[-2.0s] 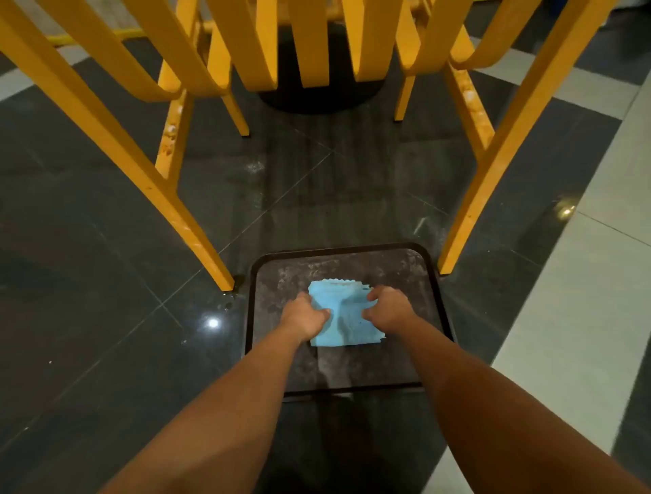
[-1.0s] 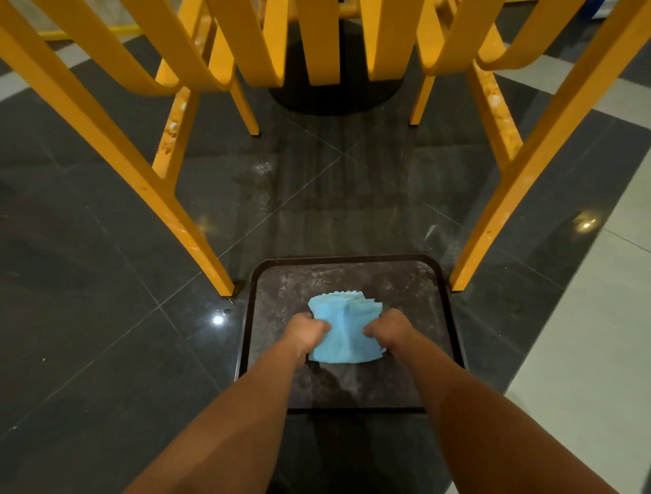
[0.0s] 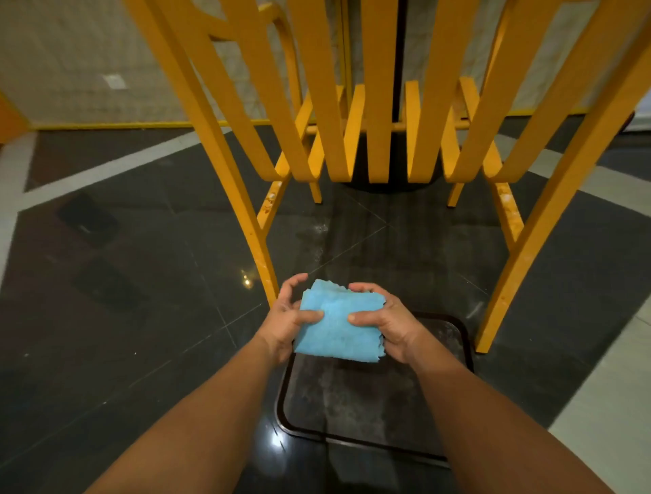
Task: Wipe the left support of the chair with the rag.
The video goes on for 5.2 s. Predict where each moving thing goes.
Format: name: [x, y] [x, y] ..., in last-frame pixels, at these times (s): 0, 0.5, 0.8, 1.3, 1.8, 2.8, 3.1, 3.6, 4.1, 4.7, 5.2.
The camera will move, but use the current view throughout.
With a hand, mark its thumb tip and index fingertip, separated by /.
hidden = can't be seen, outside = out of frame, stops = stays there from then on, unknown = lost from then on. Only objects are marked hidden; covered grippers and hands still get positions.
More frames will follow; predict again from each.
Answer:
light blue rag: [340, 323] [309, 302] [300, 302] [248, 283] [203, 254] [180, 216] [186, 205] [183, 172] [212, 171] [229, 174] [249, 214]
left hand: [327, 319]/[317, 282] [303, 299]/[312, 262] [295, 292]/[308, 251] [244, 273]/[264, 246] [200, 237]/[210, 213] [182, 195]/[189, 181] [188, 185]/[194, 175] [178, 135]/[177, 145] [216, 159]/[207, 141] [227, 172]/[228, 147] [254, 216]/[263, 205]
right hand: [345, 322]/[347, 290] [317, 306]/[324, 281] [292, 285]/[299, 256] [254, 259]/[262, 254] [214, 220]/[222, 213] [176, 195]/[186, 194] [178, 181]/[188, 179] [185, 170]/[194, 159] [212, 170]/[231, 160] [202, 162]/[220, 148] [197, 159]/[213, 158]

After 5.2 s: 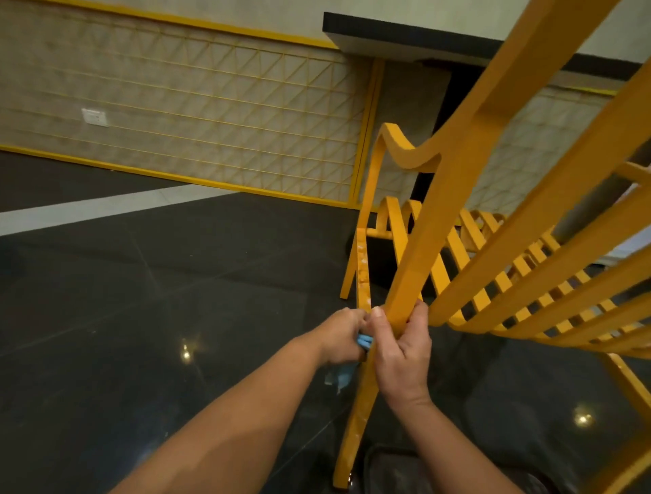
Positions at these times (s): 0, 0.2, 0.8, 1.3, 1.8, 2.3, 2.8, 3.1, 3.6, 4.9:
light blue rag: [358, 348] [358, 353] [364, 350] [368, 338] [369, 329] [363, 330] [353, 327] [361, 317] [363, 323] [362, 305]
left hand: [368, 355]/[377, 339] [368, 357]/[378, 342] [360, 356]/[372, 346] [361, 346]/[370, 346] [356, 342]/[370, 338] [361, 359]/[375, 345] [363, 361]/[384, 331] [369, 338]/[382, 312] [366, 355]/[378, 325] [371, 315]/[375, 305]

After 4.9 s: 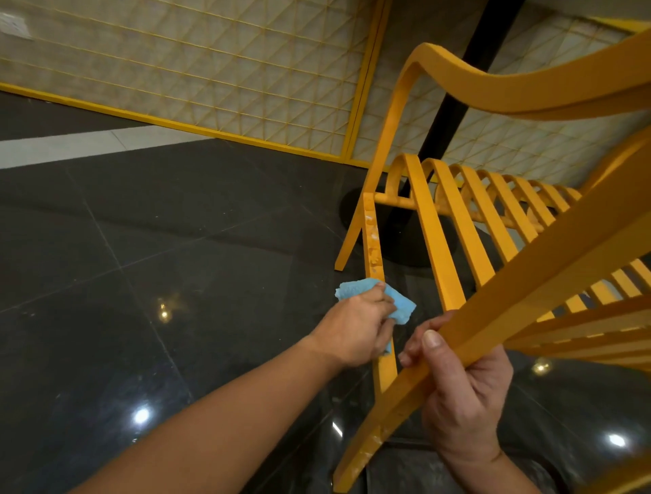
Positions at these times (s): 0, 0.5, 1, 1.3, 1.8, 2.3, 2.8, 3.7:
light blue rag: [378, 300] [378, 288] [380, 288] [380, 283] [391, 293] [391, 290] [386, 281] [375, 256]
left hand: [392, 316]/[393, 299] [393, 304]/[391, 287] [397, 304]/[393, 293] [394, 299]/[392, 285] [396, 305]/[390, 289] [388, 298]/[384, 287] [375, 287]/[376, 281] [385, 267]/[378, 252]

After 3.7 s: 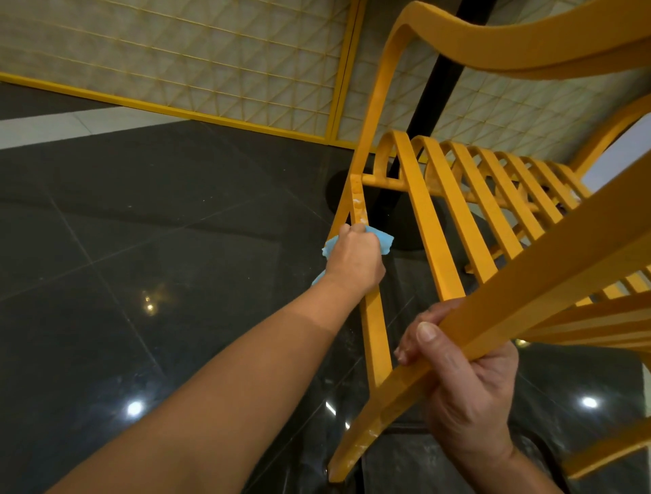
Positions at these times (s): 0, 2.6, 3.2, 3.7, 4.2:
light blue rag: [364, 241] [361, 220] [363, 227] [367, 231] [369, 231]
left hand: [376, 252]/[368, 236] [369, 232]/[366, 220] [371, 237]/[366, 226] stops
right hand: [423, 321]/[413, 329] [492, 322]/[418, 306] [409, 341]/[515, 285] [438, 468]/[527, 430] [336, 287]/[372, 249]

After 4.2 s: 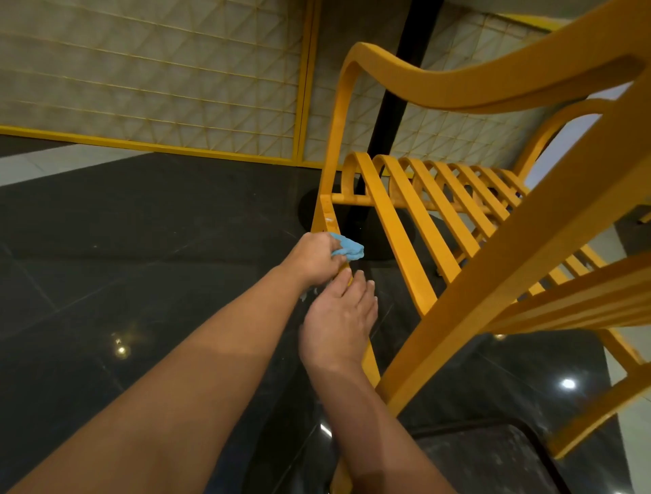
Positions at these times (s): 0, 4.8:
light blue rag: [344, 247] [330, 213]
left hand: [345, 254]/[340, 241] [349, 222]/[340, 212]
right hand: [318, 305]/[348, 265] [323, 310]/[347, 288]

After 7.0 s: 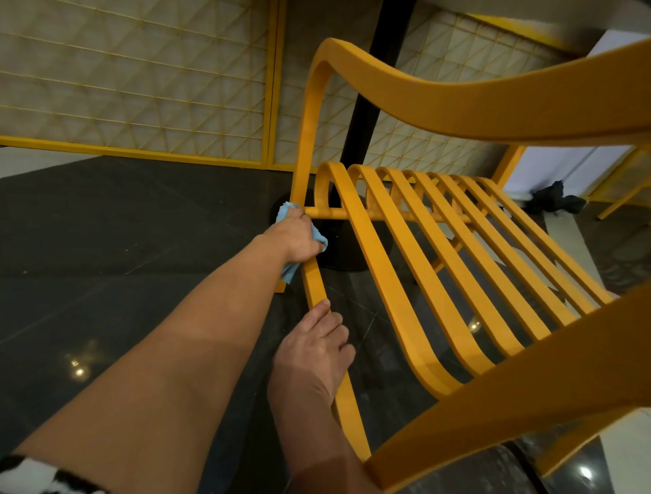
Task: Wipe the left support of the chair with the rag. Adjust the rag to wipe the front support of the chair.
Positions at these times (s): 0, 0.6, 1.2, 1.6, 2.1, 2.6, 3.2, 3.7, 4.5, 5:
light blue rag: [303, 234] [304, 253] [308, 270] [310, 275] [314, 298] [316, 301] [269, 344] [257, 364] [246, 450] outside
left hand: [321, 242]/[308, 218] [314, 258]/[321, 242] [314, 277]/[322, 260] [315, 288]/[322, 269] [316, 297]/[320, 283] [330, 341]/[341, 319] [270, 290]/[289, 302] [279, 313]/[292, 312] [280, 489]/[301, 380] [197, 407]/[265, 476]
right hand: [306, 330]/[337, 300] [297, 332]/[332, 299] [298, 336]/[332, 301] [295, 338]/[330, 301] [289, 356]/[340, 309] [301, 366]/[338, 320] [285, 357]/[319, 312] [202, 419]/[285, 320] [279, 431]/[285, 358] [323, 490]/[277, 481]

